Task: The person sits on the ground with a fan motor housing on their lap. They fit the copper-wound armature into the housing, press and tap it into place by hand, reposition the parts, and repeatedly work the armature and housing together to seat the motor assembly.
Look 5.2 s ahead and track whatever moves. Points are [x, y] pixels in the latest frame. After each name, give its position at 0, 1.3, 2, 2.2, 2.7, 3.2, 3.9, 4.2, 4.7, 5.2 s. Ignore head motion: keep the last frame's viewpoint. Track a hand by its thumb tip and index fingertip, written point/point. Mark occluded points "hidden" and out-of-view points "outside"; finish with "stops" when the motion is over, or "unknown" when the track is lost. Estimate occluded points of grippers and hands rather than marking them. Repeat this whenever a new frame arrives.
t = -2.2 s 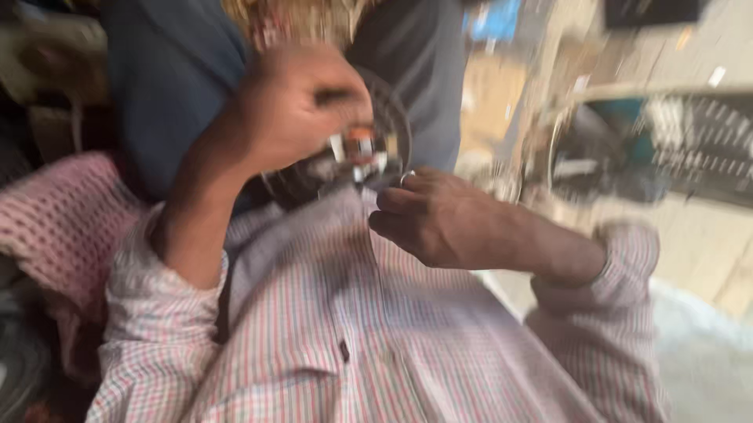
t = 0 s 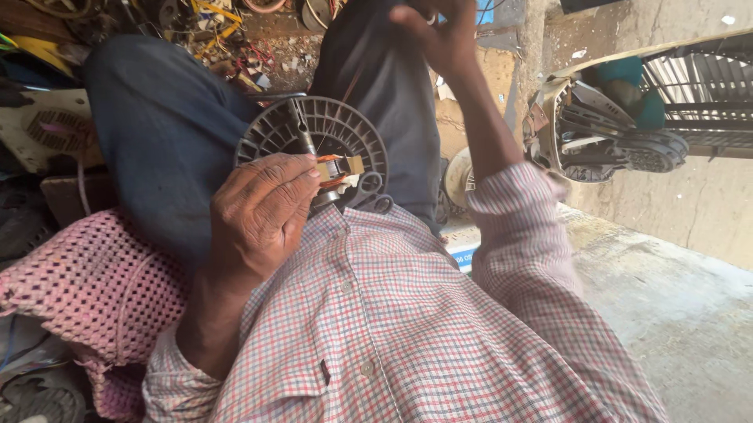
left hand: [315, 184]/[316, 174] [307, 189]/[296, 173] [338, 193]/[335, 184] [307, 181]/[304, 178] [322, 189]/[314, 189] [339, 139]/[333, 130] [331, 166]/[321, 157] [321, 143]/[308, 138] [317, 196]/[309, 197] [340, 172]/[334, 159]

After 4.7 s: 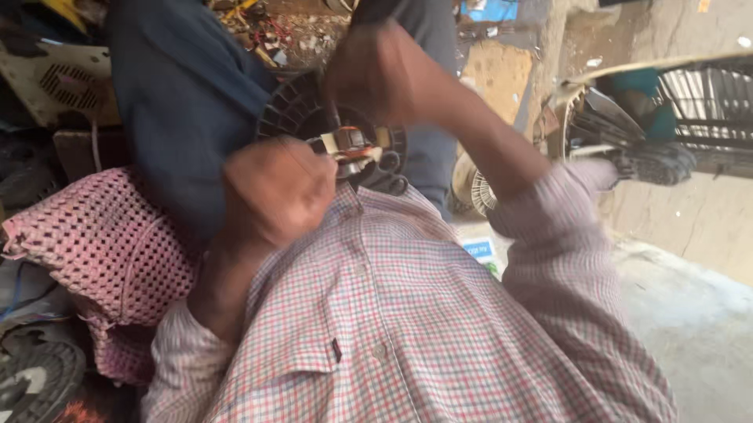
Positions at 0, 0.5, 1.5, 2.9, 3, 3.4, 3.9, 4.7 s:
copper-wound motor armature with shaft: [344, 148] [352, 148] [345, 151] [345, 148] [343, 146] [360, 143] [347, 148] [345, 146]
left hand: [331, 175]/[323, 174] [358, 150]/[354, 136] [346, 110]/[331, 106] [376, 103]/[361, 89] [374, 107]/[367, 95] [341, 137]/[327, 133] [345, 184]/[338, 179] [325, 165]/[314, 163]
right hand: [349, 109]/[348, 110] [385, 202]/[377, 196] [380, 85]/[378, 77] [403, 116]/[397, 106] [402, 186]/[390, 170] [365, 73]/[364, 64] [358, 128]/[348, 122] [350, 91]/[352, 85]

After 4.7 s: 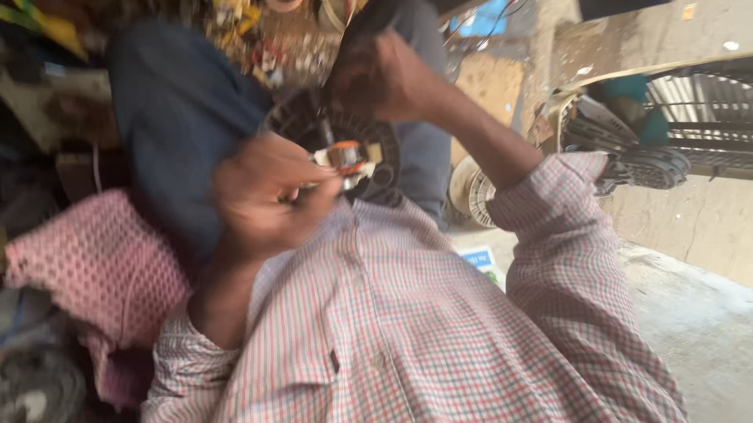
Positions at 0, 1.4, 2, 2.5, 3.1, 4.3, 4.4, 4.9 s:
copper-wound motor armature with shaft: [339, 161] [337, 162] [333, 163] [336, 165] [336, 165] [342, 198] [342, 211] [336, 213]
left hand: [319, 180]/[309, 178] [337, 186]/[330, 180] [348, 131]/[342, 119] [369, 120]/[351, 111] [340, 130]/[325, 126] [320, 215]/[322, 181] [314, 227]/[329, 202] [305, 227]/[321, 202]
right hand: [342, 108]/[343, 102] [345, 123]/[343, 116] [367, 201]/[365, 196] [390, 103]/[385, 98] [372, 86]/[370, 77] [402, 183]/[388, 159] [401, 235]/[379, 187] [387, 227]/[379, 192]

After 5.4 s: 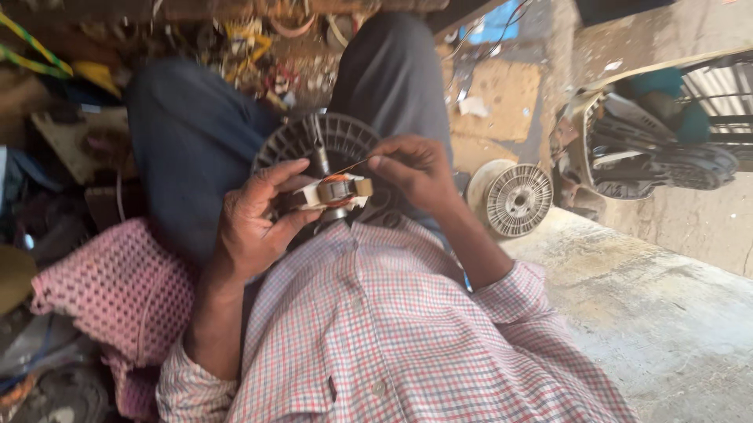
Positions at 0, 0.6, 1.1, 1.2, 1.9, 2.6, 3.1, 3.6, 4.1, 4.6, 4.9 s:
copper-wound motor armature with shaft: [329, 192] [334, 176] [332, 177] [336, 171] [328, 163] [324, 171] [333, 180] [324, 164] [324, 166] [327, 168] [322, 174]
round black ribbed housing: [320, 170] [320, 170] [320, 170] [320, 170] [320, 170] [320, 170] [320, 170] [309, 166] [313, 172] [316, 179] [309, 183]
left hand: [320, 212]/[305, 158] [339, 183]/[322, 123] [325, 180]/[315, 161] [320, 168]/[316, 159] [329, 171]/[333, 164] [326, 178]/[319, 166] [322, 182]/[314, 169] [249, 83]/[259, 75] [266, 92]/[269, 81] [263, 97]/[272, 89] [256, 103]/[263, 95]
right hand: [378, 163]/[376, 161] [362, 144]/[360, 141] [385, 98]/[382, 100] [371, 80]/[366, 82] [308, 139]/[304, 140] [309, 146]/[304, 143] [342, 167]/[321, 164] [342, 142]/[330, 144] [337, 131]/[330, 138] [344, 139]/[332, 139] [339, 150]/[325, 146]

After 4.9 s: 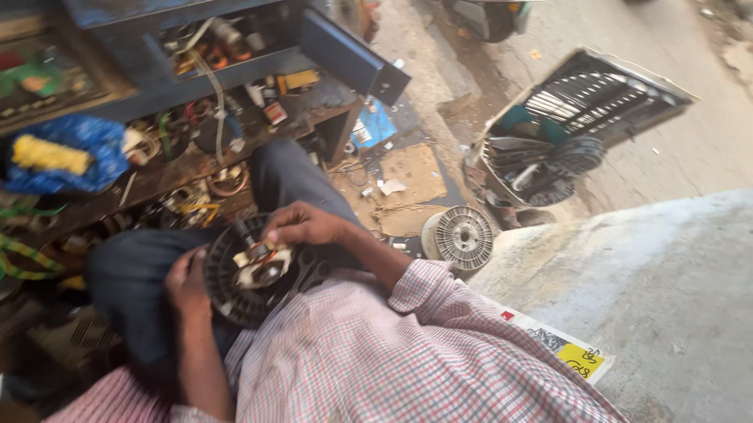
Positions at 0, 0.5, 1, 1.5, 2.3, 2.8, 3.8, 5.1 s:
left hand: [202, 237]/[206, 230] [179, 246]/[174, 240] [259, 237]/[252, 232] [271, 284]/[264, 281] [260, 260]/[254, 255] [266, 231]/[257, 223] [260, 282]/[251, 280] [268, 284]/[263, 281]
right hand: [266, 239]/[259, 243] [267, 249]/[263, 247] [300, 266]/[290, 263] [279, 240]/[272, 234] [311, 284]/[295, 284] [306, 252]/[304, 249] [252, 230]/[253, 226] [272, 274]/[271, 268]

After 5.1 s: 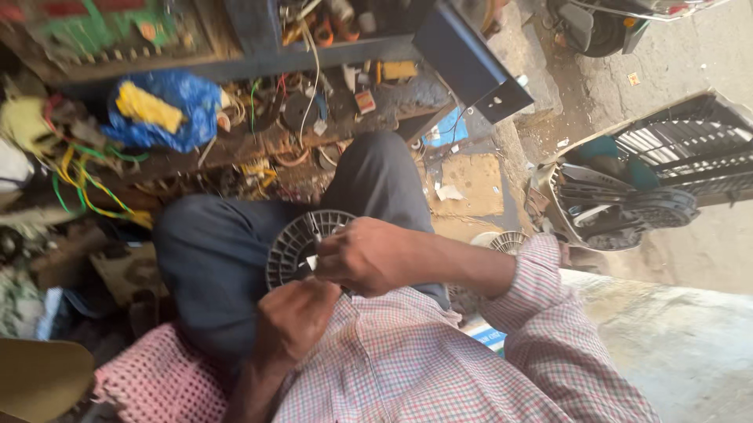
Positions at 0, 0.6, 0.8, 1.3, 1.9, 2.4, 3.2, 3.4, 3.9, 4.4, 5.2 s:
left hand: [332, 288]/[328, 285] [315, 260]/[307, 248] [320, 257]/[313, 247] [248, 203]/[240, 192] [250, 224]/[240, 202] [260, 229]/[236, 215] [269, 217]/[246, 200] [269, 221]/[241, 209] [276, 220]/[246, 210] [278, 219]/[250, 213] [274, 229]/[249, 211]
right hand: [341, 283]/[341, 277] [306, 229]/[304, 224] [303, 221]/[303, 214] [299, 219]/[301, 213] [302, 225]/[303, 217] [302, 224]/[304, 216] [303, 225]/[305, 218] [305, 224]/[306, 217] stops

